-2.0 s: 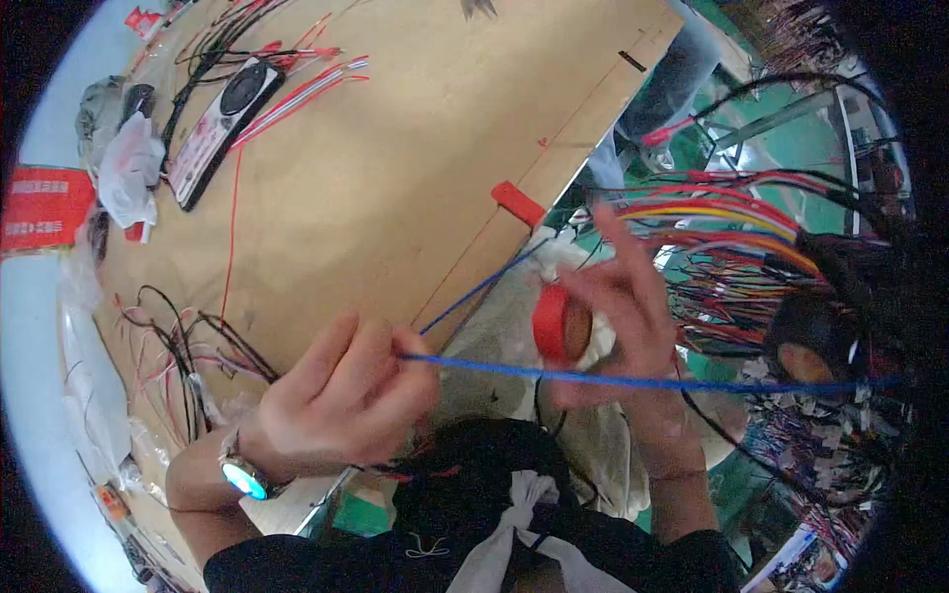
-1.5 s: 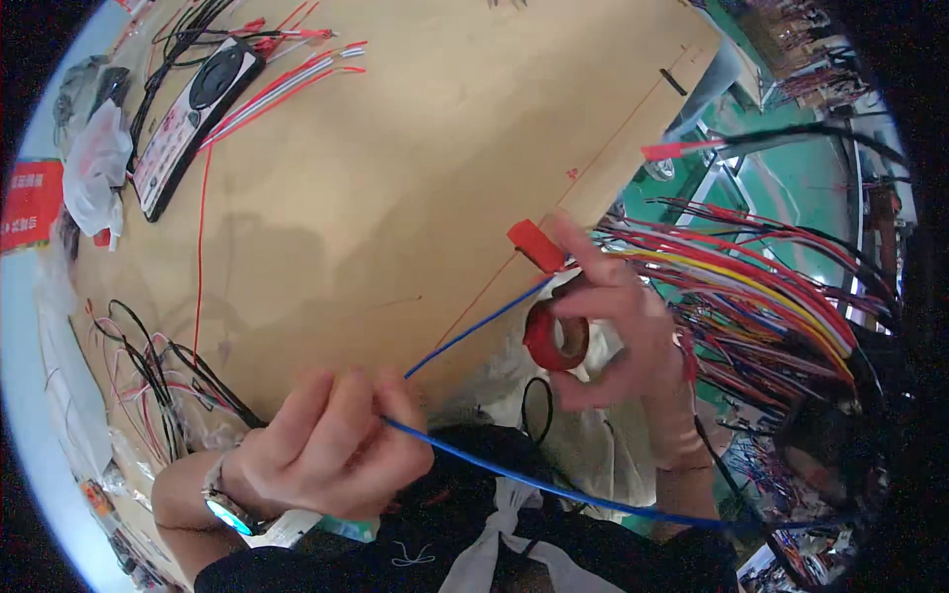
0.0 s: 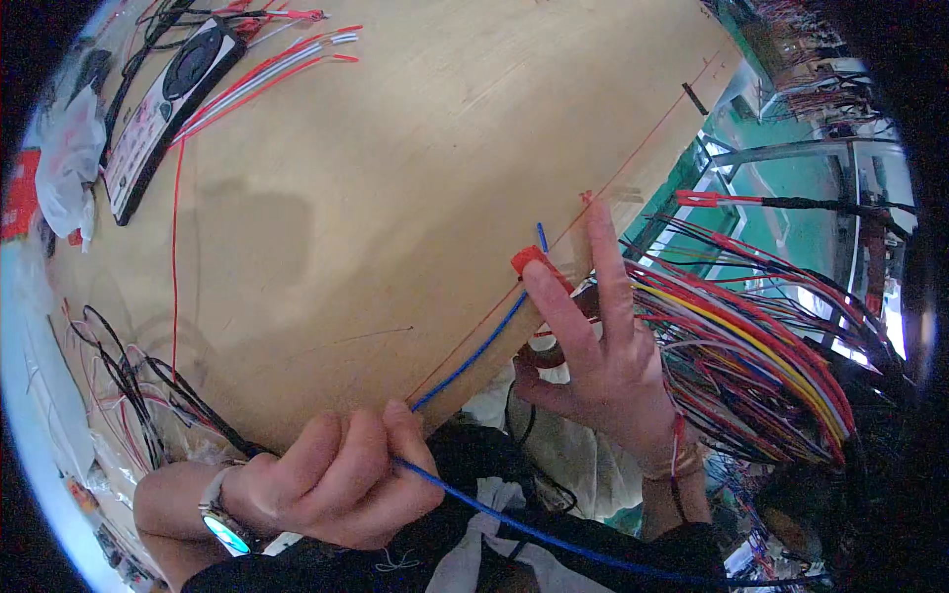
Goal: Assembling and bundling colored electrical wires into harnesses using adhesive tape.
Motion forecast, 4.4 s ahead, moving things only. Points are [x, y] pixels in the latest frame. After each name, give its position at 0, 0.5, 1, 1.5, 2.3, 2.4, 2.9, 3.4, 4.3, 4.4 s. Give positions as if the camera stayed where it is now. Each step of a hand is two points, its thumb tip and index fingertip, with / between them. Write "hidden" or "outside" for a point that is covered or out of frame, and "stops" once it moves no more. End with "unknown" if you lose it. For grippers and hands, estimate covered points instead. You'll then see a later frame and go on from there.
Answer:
blue wire: [412, 468] [406, 464] [393, 480] [366, 472] [375, 470] [379, 467] [379, 466] [390, 450] [545, 478] [566, 479]
red tape roll: [558, 332] [552, 340] [553, 343] [554, 350] [558, 348] [559, 351] [543, 356] stops
left hand: [400, 429]/[383, 430] [401, 424]/[382, 422] [388, 430]/[386, 426] [384, 462]/[390, 436] [391, 452]/[403, 442] [393, 451]/[406, 442] [402, 468]/[394, 449] [410, 471]/[388, 466] [436, 519]/[475, 489] [448, 511]/[490, 478]
right hand: [551, 351]/[535, 265] [554, 347]/[543, 253] [571, 356]/[538, 261] [571, 367]/[541, 268] [573, 363]/[543, 266] [577, 366]/[547, 271] [564, 384]/[545, 255] [558, 392]/[543, 256] [545, 365]/[525, 265] [545, 366]/[524, 266]

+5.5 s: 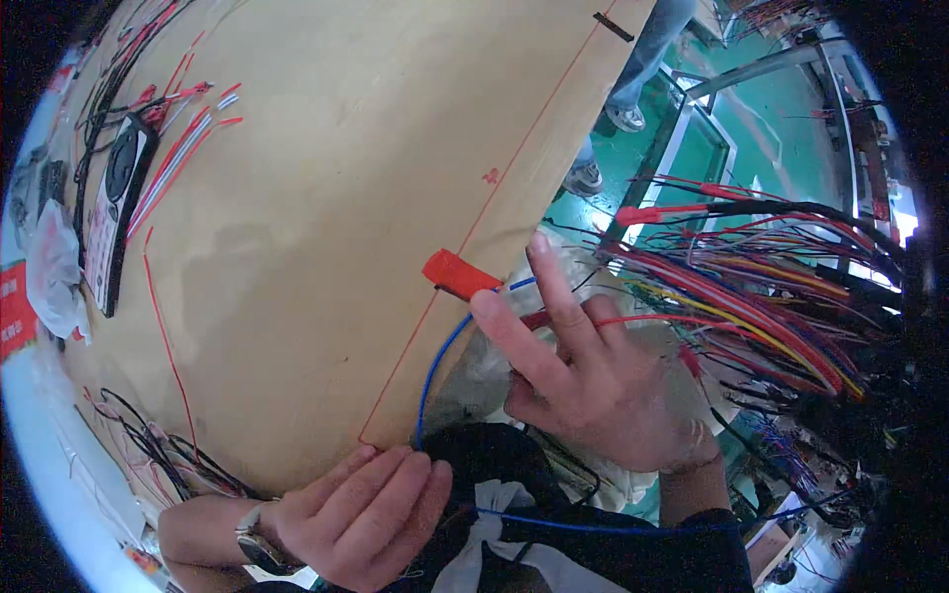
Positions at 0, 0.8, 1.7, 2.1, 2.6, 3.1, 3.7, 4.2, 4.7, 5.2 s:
blue wire: [420, 439] [429, 440] [428, 477] [425, 477] [431, 478] [417, 480] [411, 460] [412, 457] [432, 444] [430, 495]
red tape roll: [540, 323] [527, 330] [535, 335] [537, 335] [548, 326] [537, 340] [550, 368] [545, 368] [554, 371] [554, 400]
left hand: [418, 482]/[439, 474] [417, 492]/[433, 481] [442, 551]/[460, 537] [416, 549]/[441, 530] [445, 541]/[452, 524] [414, 532]/[439, 521] [399, 509]/[413, 494] [396, 507]/[417, 490] [406, 516]/[414, 490] [411, 539]/[425, 515]
right hand: [566, 348]/[532, 253] [561, 355]/[532, 262] [537, 388]/[499, 302] [539, 393]/[499, 301] [553, 379]/[503, 298] [551, 387]/[496, 310] [580, 382]/[514, 290] [564, 382]/[504, 285] [579, 395]/[514, 300] [557, 416]/[536, 333]

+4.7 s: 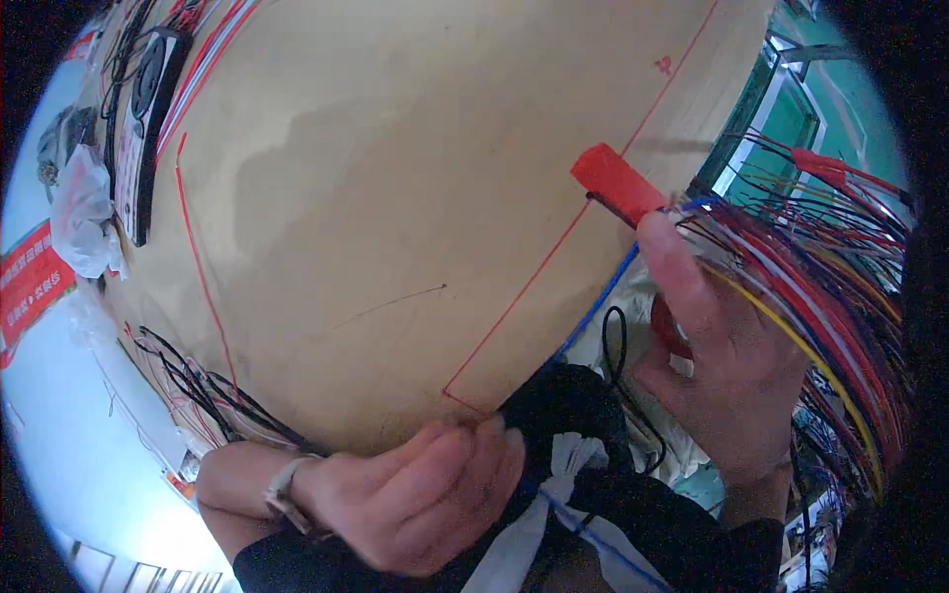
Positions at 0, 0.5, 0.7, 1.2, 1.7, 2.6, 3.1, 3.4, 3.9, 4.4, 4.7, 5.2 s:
blue wire: [519, 397] [506, 459] [514, 465] [524, 468] [524, 470] [519, 474] [609, 590] outside [723, 588] [721, 588] outside outside
red tape roll: [670, 326] [661, 359] [619, 438] [551, 420] [569, 451] [634, 496] [647, 591] outside outside outside outside outside
left hand: [473, 480]/[488, 450] [474, 509]/[497, 483] [480, 516]/[501, 487] [481, 520]/[503, 487] [483, 520]/[508, 489] [478, 523]/[501, 503] [586, 577]/[623, 589] outside [735, 587]/outside outside outside outside
right hand: [684, 357]/[645, 230] [657, 377]/[658, 275] [599, 453]/[621, 363] [547, 440]/[555, 355] [561, 442]/[559, 355] [556, 490]/[550, 402] [620, 591]/[650, 535] outside/[715, 550] [709, 585]/[750, 538] [715, 577]/[751, 531] [708, 584]/[746, 540] [714, 587]/[750, 542]

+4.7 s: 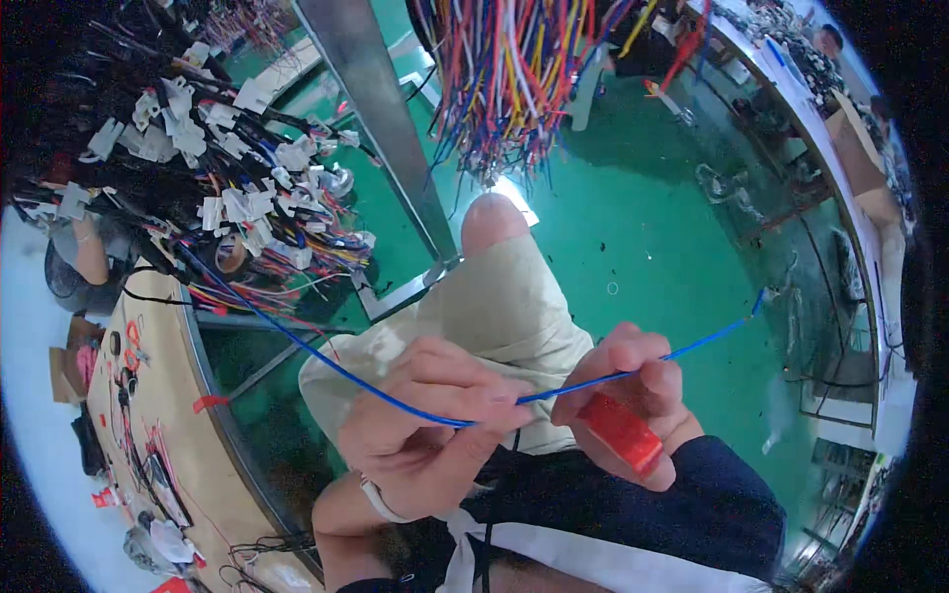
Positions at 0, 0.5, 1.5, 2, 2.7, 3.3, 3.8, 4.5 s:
blue wire: [463, 424] [496, 426] [466, 434] [462, 426] [464, 428] [468, 416] [467, 363] [443, 312]
red tape roll: [620, 431] [647, 424] [633, 395] [540, 307] [564, 348] [570, 353] [545, 325] [496, 297]
left hand: [523, 416]/[491, 411] [563, 411]/[541, 413] [536, 375]/[524, 389] [521, 380]/[535, 362] [519, 383]/[531, 363] [507, 378]/[537, 358] [507, 325]/[518, 306] [481, 312]/[458, 294]
right hand: [537, 407]/[514, 322] [576, 389]/[549, 302] [603, 327]/[552, 260] [582, 326]/[515, 243] [597, 428]/[562, 317] [606, 425]/[573, 329] [565, 374]/[545, 229] [507, 338]/[476, 260]

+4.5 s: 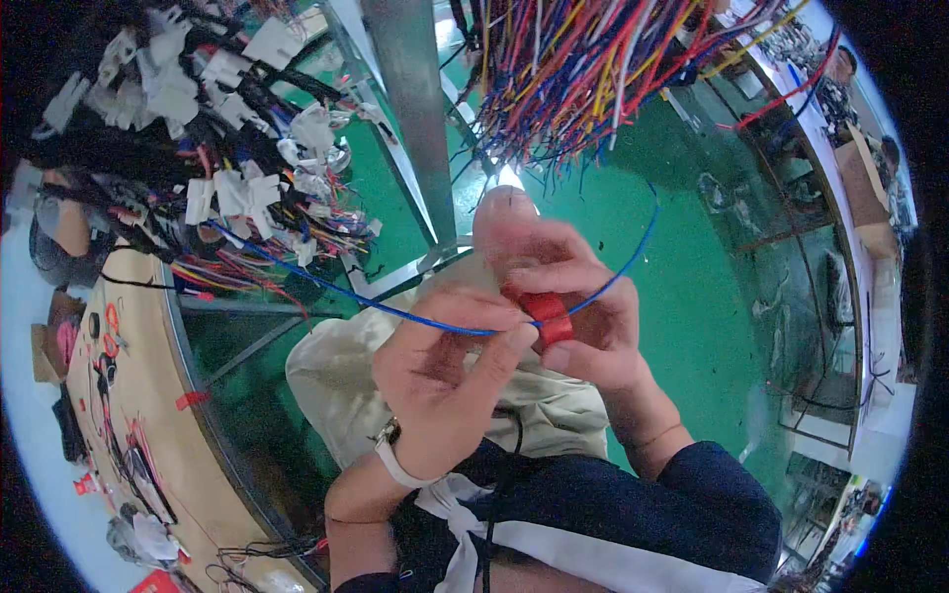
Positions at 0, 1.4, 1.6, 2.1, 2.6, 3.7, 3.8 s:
blue wire: [482, 332] [502, 227] [506, 252] [476, 296] [508, 287] [407, 289] [416, 290]
red tape roll: [543, 319] [449, 229] [461, 247] [496, 293] [489, 316] [446, 278] [454, 282]
left hand: [524, 333]/[502, 313] [455, 278]/[448, 272] [458, 289]/[452, 280] [457, 302]/[452, 301] [453, 286]/[452, 271] [442, 303]/[427, 273] [435, 298]/[417, 261]
right hand: [549, 363]/[525, 277] [551, 380]/[543, 208] [528, 306]/[532, 219] [496, 348]/[479, 242] [482, 371]/[481, 270] [456, 347]/[437, 257] [450, 343]/[433, 251]

